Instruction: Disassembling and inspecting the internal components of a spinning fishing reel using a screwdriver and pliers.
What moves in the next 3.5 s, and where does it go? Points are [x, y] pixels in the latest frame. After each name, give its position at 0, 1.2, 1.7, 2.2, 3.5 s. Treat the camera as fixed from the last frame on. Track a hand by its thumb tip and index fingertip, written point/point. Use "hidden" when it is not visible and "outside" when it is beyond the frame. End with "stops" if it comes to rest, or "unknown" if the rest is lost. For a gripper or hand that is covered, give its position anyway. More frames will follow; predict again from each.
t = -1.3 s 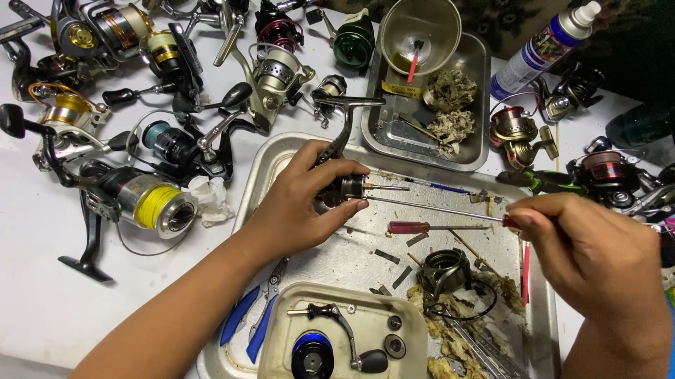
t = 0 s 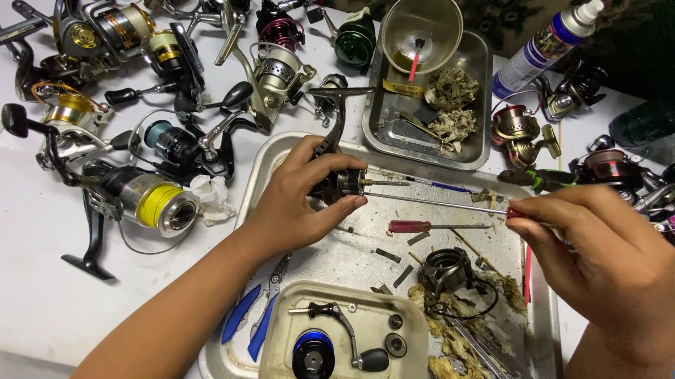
long red-handled screwdriver: [471, 208] [465, 208] [461, 211] [458, 216] [482, 197]
right hand: [509, 221]/[520, 200] [507, 224]/[505, 207] [497, 232]/[498, 220] [491, 240]/[489, 225] [522, 216]/[527, 192]

